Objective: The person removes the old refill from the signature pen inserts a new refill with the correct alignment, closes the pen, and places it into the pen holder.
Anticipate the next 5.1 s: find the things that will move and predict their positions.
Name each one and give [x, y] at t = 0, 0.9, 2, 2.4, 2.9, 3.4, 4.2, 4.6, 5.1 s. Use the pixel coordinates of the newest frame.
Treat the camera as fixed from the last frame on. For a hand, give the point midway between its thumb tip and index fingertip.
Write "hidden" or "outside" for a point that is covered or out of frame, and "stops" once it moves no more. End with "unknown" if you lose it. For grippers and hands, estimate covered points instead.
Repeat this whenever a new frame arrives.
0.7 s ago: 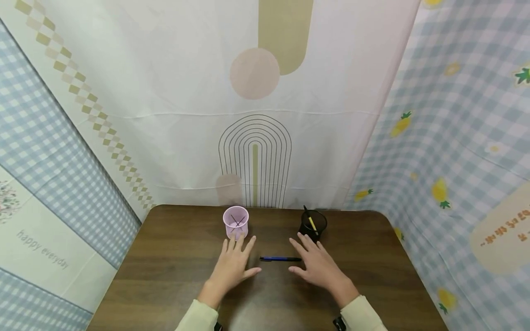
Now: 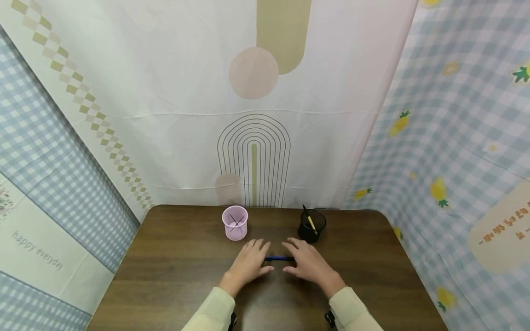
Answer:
blue pen barrel: [276, 258] [278, 258] [278, 258] [279, 256] [280, 252] [280, 249] [281, 243] stops
black pen grip section: [291, 258] hidden hidden hidden hidden [293, 250] [293, 244] stops
left hand: [273, 254] [274, 261] [275, 256] [274, 254] [274, 251] [274, 248] [275, 243] stops
right hand: [285, 255] [285, 261] [287, 257] [287, 255] [290, 252] [292, 251] [297, 245] stops

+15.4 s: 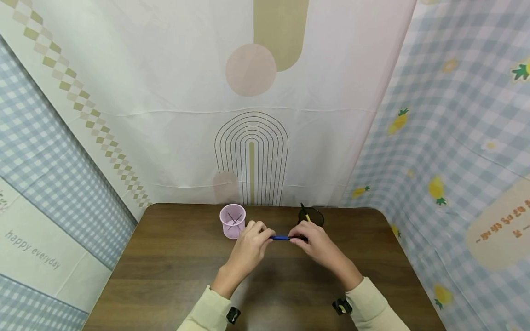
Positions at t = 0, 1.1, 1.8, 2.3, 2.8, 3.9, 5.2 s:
blue pen barrel: [279, 237] [279, 238] [279, 237] [279, 236] [280, 237] [277, 236] [268, 236]
left hand: [275, 237] [275, 236] [275, 236] [275, 236] [276, 236] [273, 235] [265, 234]

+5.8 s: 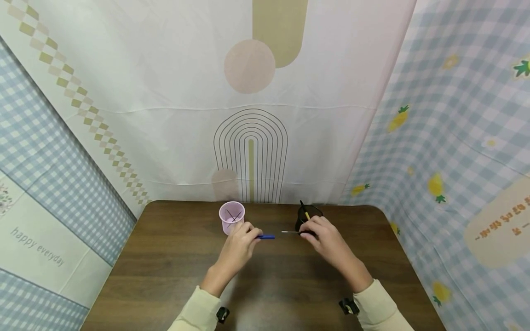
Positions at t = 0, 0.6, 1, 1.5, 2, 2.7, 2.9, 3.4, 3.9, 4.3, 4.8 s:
blue pen barrel: [265, 237] [266, 247] [268, 253] [268, 263] [270, 272] [270, 273] [270, 273] [269, 273] stops
left hand: [263, 237] [264, 247] [265, 253] [266, 263] [266, 269] [266, 271] [266, 271] [266, 271] [265, 264] [265, 254] [267, 241]

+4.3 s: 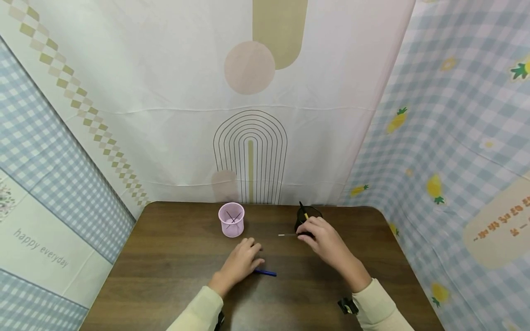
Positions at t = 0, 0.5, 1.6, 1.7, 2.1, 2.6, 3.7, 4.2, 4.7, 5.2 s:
left hand: [265, 255] [266, 242] [279, 231] [281, 230] [286, 231] [289, 233] [289, 233] [286, 233] [284, 234] [282, 234]

